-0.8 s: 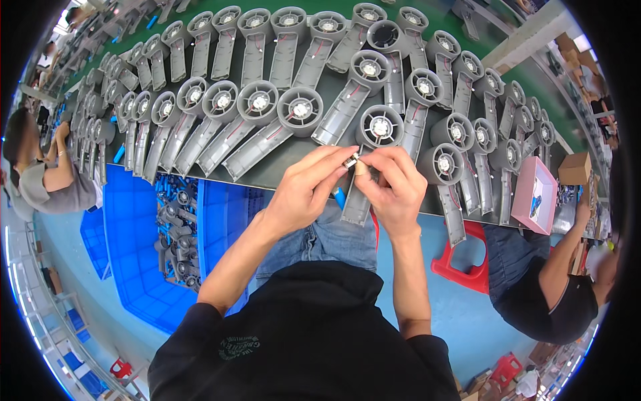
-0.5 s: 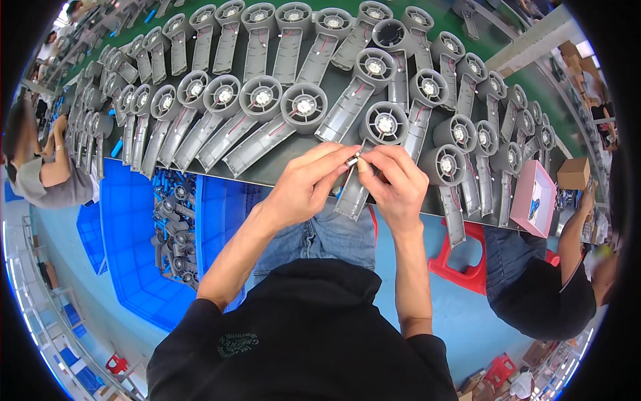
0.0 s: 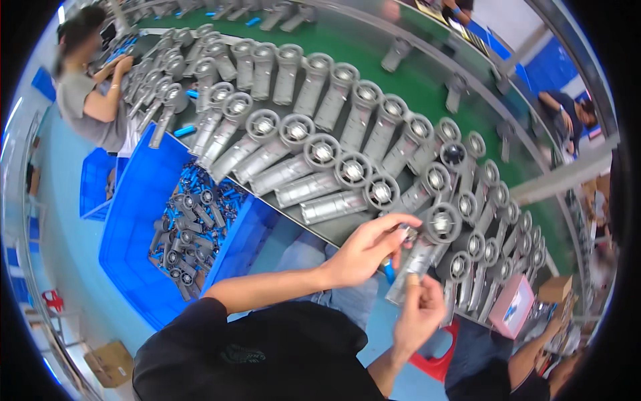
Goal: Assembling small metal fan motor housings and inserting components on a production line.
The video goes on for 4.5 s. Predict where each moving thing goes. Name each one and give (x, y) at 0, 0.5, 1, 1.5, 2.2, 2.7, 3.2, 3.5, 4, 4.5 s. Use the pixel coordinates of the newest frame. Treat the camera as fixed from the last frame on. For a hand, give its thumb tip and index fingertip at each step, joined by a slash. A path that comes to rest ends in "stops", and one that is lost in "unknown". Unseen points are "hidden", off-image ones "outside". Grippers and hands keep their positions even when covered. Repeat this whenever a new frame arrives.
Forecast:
grey fan housing: (426, 246) (355, 37) (335, 23) (335, 23) hidden hidden hidden hidden hidden hidden
blue battery with wired circuit board: (393, 261) (317, 36) (310, 21) (310, 21) hidden hidden hidden hidden hidden hidden
grey fan housing: hidden (242, 10) (242, 10) outside (408, 246) (412, 239) (413, 240) (418, 241) stops
blue battery with wired circuit board: hidden hidden hidden hidden hidden hidden (507, 307) (544, 295) (507, 265) (392, 226)
left hand: (406, 231)/(420, 218) (341, 25)/(340, 27) (229, 23)/(226, 17) (224, 0)/outside (358, 280)/(380, 269) (368, 278)/(379, 261) (366, 276)/(373, 262) (368, 265)/(376, 254) (436, 302)/(458, 283) (395, 238)/(407, 225)
right hand: (414, 275)/(415, 272) (356, 49)/(365, 61) (364, 58)/(376, 56) (491, 185)/(495, 182) (514, 294)/(516, 292) (528, 301)/(530, 301) (516, 293)/(519, 291) (551, 298)/(549, 296) (527, 270)/(522, 267) (442, 265)/(439, 256)

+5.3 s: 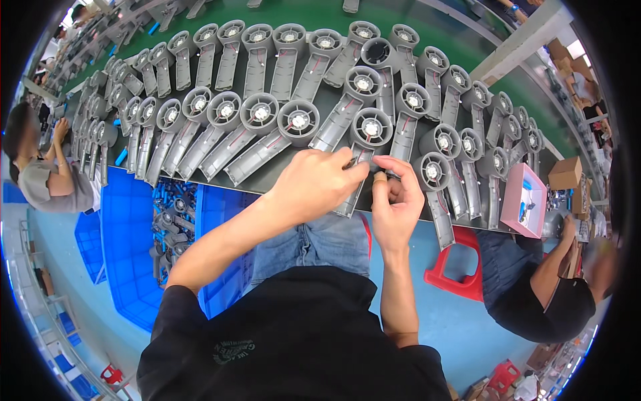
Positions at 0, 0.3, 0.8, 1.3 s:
blue battery with wired circuit board: (350, 163) (330, 157) (346, 159) (350, 164)
left hand: (351, 181)/(361, 168) (351, 157)/(355, 150) (340, 169)/(347, 148) (340, 173)/(350, 154)
right hand: (377, 176)/(379, 162) (361, 163)/(367, 152) (360, 162)/(364, 156) (361, 166)/(362, 160)

